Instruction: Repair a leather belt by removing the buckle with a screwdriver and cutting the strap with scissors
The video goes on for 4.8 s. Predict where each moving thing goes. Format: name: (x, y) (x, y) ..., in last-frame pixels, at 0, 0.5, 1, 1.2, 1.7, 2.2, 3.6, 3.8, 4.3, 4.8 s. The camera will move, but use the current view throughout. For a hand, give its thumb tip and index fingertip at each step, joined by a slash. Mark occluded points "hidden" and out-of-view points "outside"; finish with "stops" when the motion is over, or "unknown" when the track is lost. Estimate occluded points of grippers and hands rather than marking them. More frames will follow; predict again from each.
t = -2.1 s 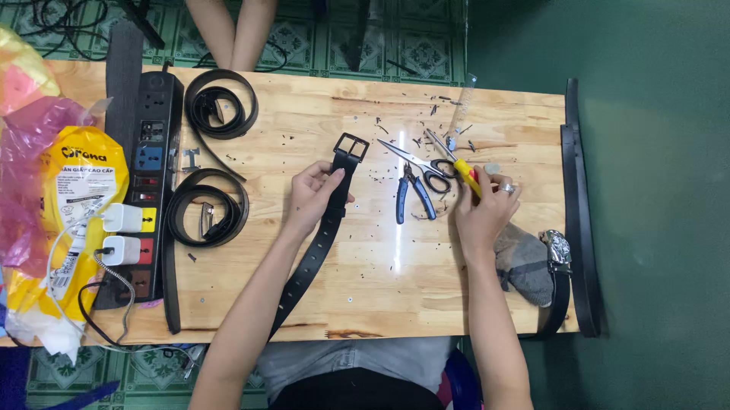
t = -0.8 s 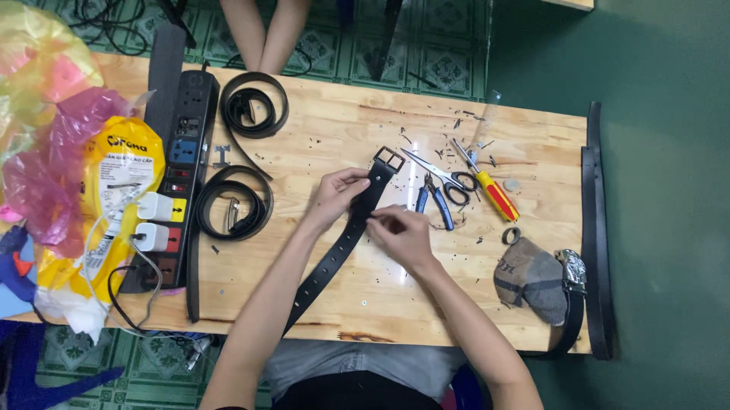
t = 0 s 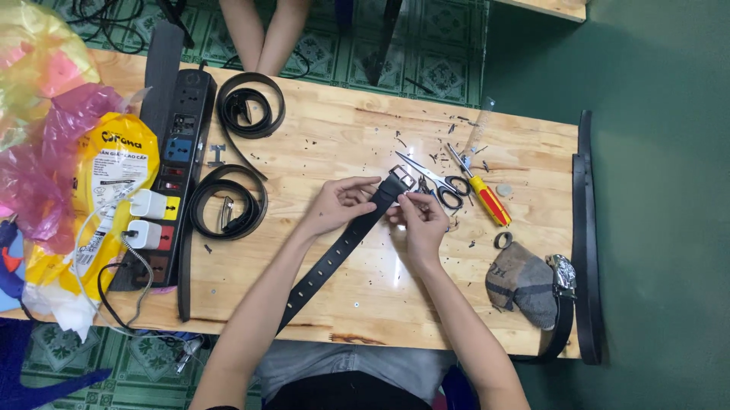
black leather belt with punched holes: (348, 239) (358, 232) (345, 246) (342, 249) (340, 252) (347, 251) (357, 238) (355, 235) (355, 240) (365, 251)
left hand: (377, 210)/(379, 179) (381, 194)/(381, 178) (384, 197)/(376, 173) (386, 200)/(380, 178) (384, 199)/(385, 173) (391, 210)/(394, 186) (388, 210)/(381, 182) (385, 205)/(377, 178) (383, 227)/(381, 175) (401, 227)/(393, 185)
right hand: (402, 197)/(406, 194) (397, 199)/(413, 194) (388, 206)/(405, 187) (393, 204)/(405, 188) (395, 199)/(407, 185) (401, 199)/(404, 185) (399, 199)/(410, 186) (392, 209)/(390, 193) (400, 205)/(399, 192) (414, 209)/(416, 195)

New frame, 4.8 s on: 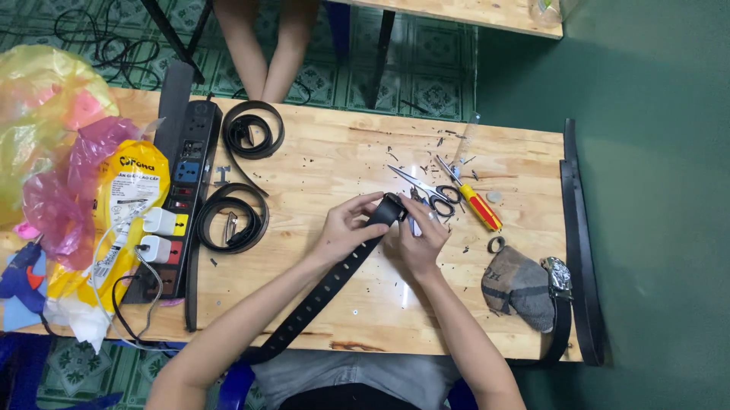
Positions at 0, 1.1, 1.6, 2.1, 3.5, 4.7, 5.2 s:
black leather belt with punched holes: (357, 255) (360, 246) (357, 243) (378, 227) (366, 236) (377, 246) (370, 244)
left hand: (391, 230)/(382, 193) (387, 226)/(380, 197) (381, 225)/(373, 205) (384, 233)/(376, 208) (371, 230)/(363, 217) (381, 260)/(372, 209) (373, 258)/(360, 222)
right hand: (401, 213)/(401, 199) (390, 218)/(388, 207) (385, 217)/(381, 217) (392, 217)/(388, 206) (381, 219)/(381, 204) (386, 222)/(373, 221) (377, 227)/(366, 225)

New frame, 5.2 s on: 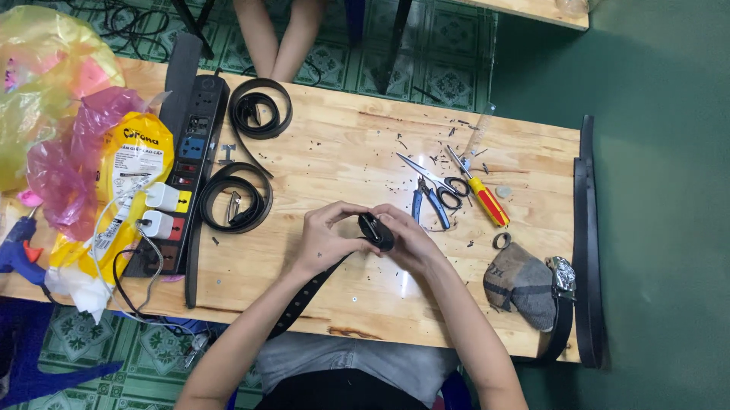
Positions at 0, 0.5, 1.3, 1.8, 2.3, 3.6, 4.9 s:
black leather belt with punched holes: (375, 233) (362, 221) (366, 215) (367, 217) (374, 216) (405, 196) (386, 206)
left hand: (378, 249)/(366, 211) (366, 231)/(354, 202) (359, 212)/(359, 198) (363, 210)/(361, 202) (371, 217)/(367, 212) (399, 203)/(399, 185) (388, 209)/(381, 191)
right hand: (383, 217)/(372, 214) (373, 231)/(373, 212) (365, 225)/(370, 202) (372, 224)/(377, 200) (375, 220)/(377, 205) (426, 194)/(422, 179) (389, 221)/(406, 213)

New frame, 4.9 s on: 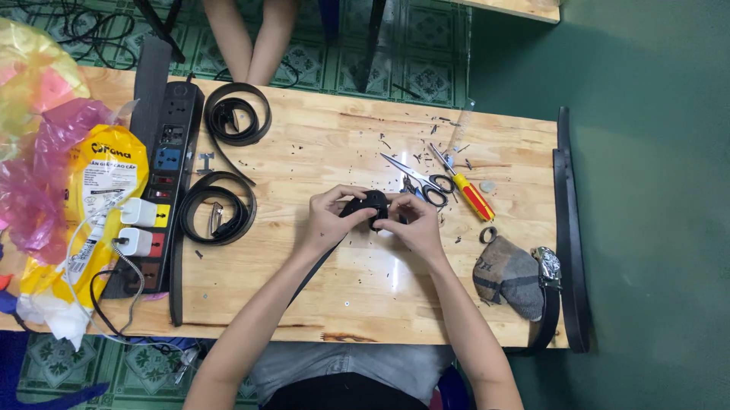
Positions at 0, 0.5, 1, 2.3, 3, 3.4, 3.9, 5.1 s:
black leather belt with punched holes: (372, 207) (376, 207) (379, 217) (376, 211) (352, 248) (354, 235) (371, 210) (380, 200)
left hand: (374, 211)/(366, 193) (379, 209)/(372, 200) (378, 228)/(374, 215) (380, 226)/(361, 216) (360, 264)/(355, 242) (357, 235)/(360, 223) (367, 213)/(370, 200) (377, 218)/(369, 194)
right hand: (376, 223)/(392, 214) (381, 217)/(399, 212) (377, 229)/(386, 187) (391, 206)/(391, 195) (361, 273)/(350, 243) (353, 259)/(350, 228) (370, 220)/(369, 213) (381, 204)/(388, 201)

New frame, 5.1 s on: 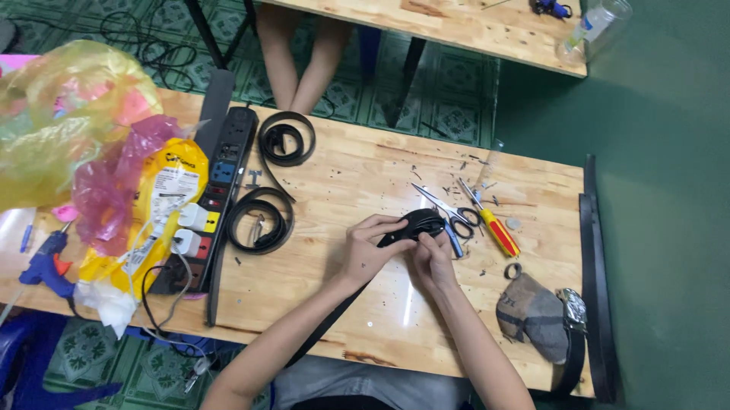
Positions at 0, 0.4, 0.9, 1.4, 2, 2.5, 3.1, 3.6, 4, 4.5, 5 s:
black leather belt with punched holes: (416, 225) (414, 226) (398, 245) (406, 235) (412, 230) (410, 229) (389, 248) (394, 244) (403, 237) (415, 226) (415, 224)
left hand: (413, 241)/(408, 218) (407, 236)/(403, 215) (395, 248)/(398, 231) (401, 232)/(400, 218) (412, 239)/(407, 221) (410, 240)/(404, 218) (394, 246)/(399, 234) (397, 247)/(397, 231) (402, 241)/(402, 226) (410, 233)/(406, 215) (409, 232)/(403, 210)
right hand: (415, 229)/(422, 227) (412, 232)/(428, 211) (395, 247)/(395, 224) (410, 227)/(402, 213) (426, 232)/(422, 217) (420, 229)/(416, 212) (396, 254)/(401, 227) (405, 248)/(409, 228) (411, 240)/(418, 225) (427, 228)/(435, 215) (426, 229)/(434, 219)

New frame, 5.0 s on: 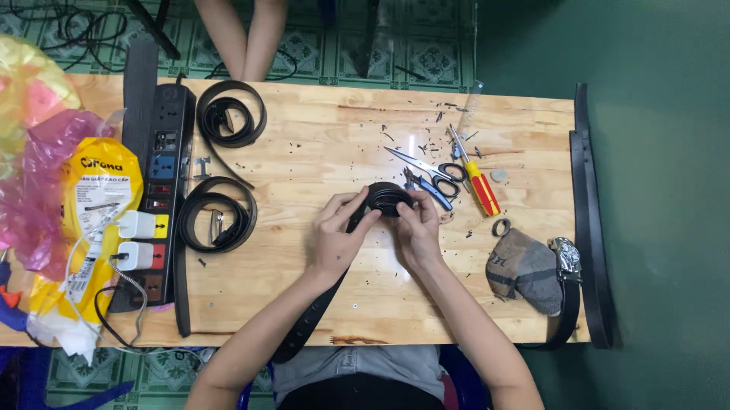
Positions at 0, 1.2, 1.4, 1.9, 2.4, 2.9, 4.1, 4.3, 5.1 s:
black leather belt with punched holes: (383, 200) (375, 217) (378, 212) (379, 212) (384, 206) (390, 203) (380, 238) (381, 234) (379, 216)
left hand: (376, 211)/(365, 187) (373, 213)/(373, 197) (374, 210)/(374, 192) (374, 213)/(371, 195) (378, 213)/(370, 198) (377, 218)/(369, 199) (371, 240)/(375, 226) (375, 235)/(377, 219) (370, 215)/(369, 200)
right hand: (397, 202)/(404, 190) (380, 223)/(386, 190) (383, 214)/(396, 189) (384, 214)/(399, 194) (386, 208)/(402, 194) (394, 203)/(409, 193) (374, 257)/(367, 215) (379, 248)/(374, 208) (380, 218)/(388, 195)

